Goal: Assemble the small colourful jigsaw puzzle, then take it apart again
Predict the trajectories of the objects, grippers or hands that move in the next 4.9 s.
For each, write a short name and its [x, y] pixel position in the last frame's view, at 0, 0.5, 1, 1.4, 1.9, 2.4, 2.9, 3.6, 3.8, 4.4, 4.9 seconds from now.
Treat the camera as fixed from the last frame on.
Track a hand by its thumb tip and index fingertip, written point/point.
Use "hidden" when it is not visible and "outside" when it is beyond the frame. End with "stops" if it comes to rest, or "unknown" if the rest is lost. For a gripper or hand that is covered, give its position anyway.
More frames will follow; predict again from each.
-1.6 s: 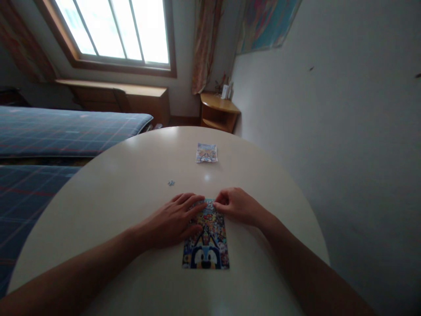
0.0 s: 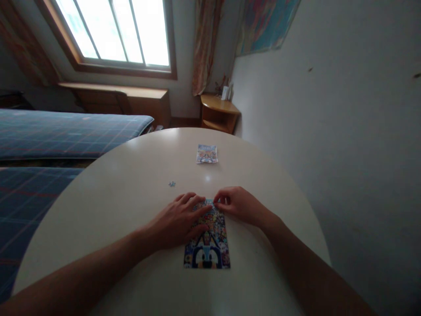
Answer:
small light-blue jigsaw piece: [172, 184] [172, 184] [173, 183] [174, 187] [177, 191] [182, 194] [196, 200] [196, 199] [195, 200] hidden hidden
left hand: [208, 227]/[214, 209] [206, 225]/[212, 207] [172, 186]/[174, 182] [176, 189]/[177, 188] [178, 193]/[180, 193] [181, 194]/[182, 195] [194, 202]/[194, 203] [191, 199]/[194, 197] [189, 200]/[194, 198] [191, 204]/[195, 202] [193, 209]/[196, 203]
right hand: [217, 205]/[215, 206] [215, 205]/[214, 205] [220, 197]/[218, 197] [218, 198]/[216, 199] [210, 211]/[205, 210] [210, 209]/[205, 206] [202, 209]/[198, 198] [205, 207]/[201, 202] [205, 208]/[202, 203] [206, 209]/[203, 204] [202, 209]/[200, 202]

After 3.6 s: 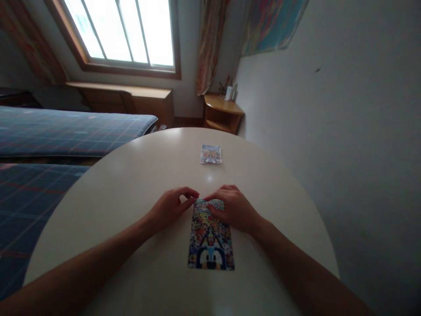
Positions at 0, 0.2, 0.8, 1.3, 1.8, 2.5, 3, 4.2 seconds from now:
left hand: [194, 199]/[198, 197] [193, 200]/[198, 198] [195, 204]/[198, 202] [197, 209]/[200, 203] stops

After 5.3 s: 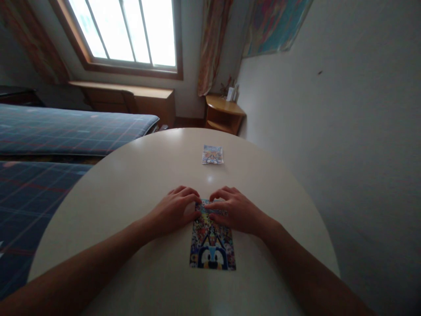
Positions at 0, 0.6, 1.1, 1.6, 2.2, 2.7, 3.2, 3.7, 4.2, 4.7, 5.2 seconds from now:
small colourful jigsaw puzzle: [212, 231] [212, 231] [212, 231] [212, 231] [212, 231] [212, 231] [212, 231] [213, 233] [214, 227] [241, 189] [240, 188]
left hand: [199, 212]/[201, 205] [198, 209]/[200, 202] [200, 216]/[204, 192] [197, 196]/[197, 179] [193, 192]/[199, 181] [191, 194]/[196, 184] [187, 196]/[192, 186] [188, 196]/[192, 187] [197, 202]/[199, 192] stops
right hand: [212, 216]/[204, 210] [225, 199]/[217, 192] [229, 189]/[225, 183] [230, 189]/[226, 185] [234, 187]/[230, 184] [233, 196]/[229, 188] [194, 280]/[184, 272] [173, 290]/[170, 286] [182, 276]/[180, 273] [224, 209]/[211, 203] [216, 202]/[233, 185]

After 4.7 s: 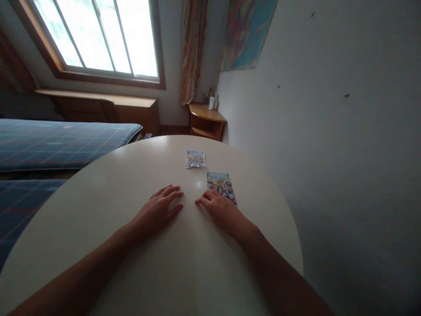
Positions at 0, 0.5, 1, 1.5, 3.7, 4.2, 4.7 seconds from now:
small colourful jigsaw puzzle: [222, 188] [222, 188] [222, 185] [225, 168] [216, 181] [208, 200] [192, 203]
right hand: [207, 207]/[195, 204] [199, 202]/[215, 185] [210, 196]/[217, 185] [217, 176]/[223, 167] [210, 195]/[216, 186] [209, 224]/[209, 211] [192, 226]/[192, 211]

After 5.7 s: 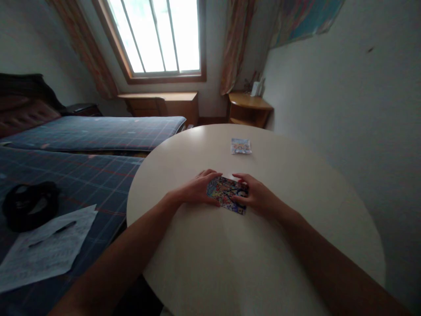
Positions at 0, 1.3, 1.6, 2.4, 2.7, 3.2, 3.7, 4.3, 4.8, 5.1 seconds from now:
small colourful jigsaw puzzle: [228, 193] [244, 192] [241, 193] [238, 197] stops
left hand: [219, 207]/[224, 176] [237, 178]/[235, 178] [234, 180]/[232, 178] [231, 181]/[233, 179] [233, 185]/[234, 185] [233, 183]/[235, 182] [233, 184]/[237, 183] [235, 181]/[235, 181] [234, 181]/[233, 183] [229, 181]/[232, 179]
right hand: [233, 196]/[231, 175] [251, 177]/[252, 175] [248, 183]/[246, 176] [243, 186]/[242, 184] [242, 185]/[241, 183] [243, 183]/[239, 182] [245, 182]/[237, 179] [242, 183]/[238, 178] [240, 185]/[239, 185] [243, 184]/[241, 182]

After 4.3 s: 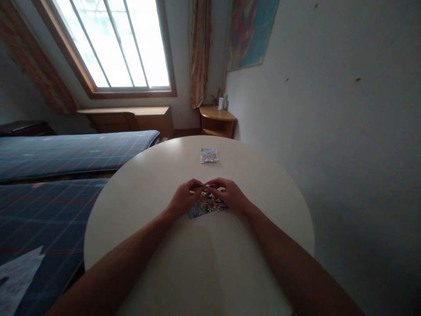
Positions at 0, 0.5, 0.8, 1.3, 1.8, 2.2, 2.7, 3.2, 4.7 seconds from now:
left hand: [203, 189]/[203, 188] [203, 189]/[203, 190] [199, 190]/[202, 187] [191, 201]/[189, 197] [190, 196]/[189, 195] [204, 194]/[204, 193] [201, 191]/[202, 192] [203, 198]/[203, 194] [205, 194]/[205, 193]
right hand: [209, 189]/[206, 185] [207, 192]/[208, 192] [210, 190]/[209, 188] [221, 196]/[221, 191] [220, 191]/[221, 192] [211, 193]/[215, 193] [212, 189]/[211, 189] [223, 197]/[224, 194] [215, 192]/[211, 193]

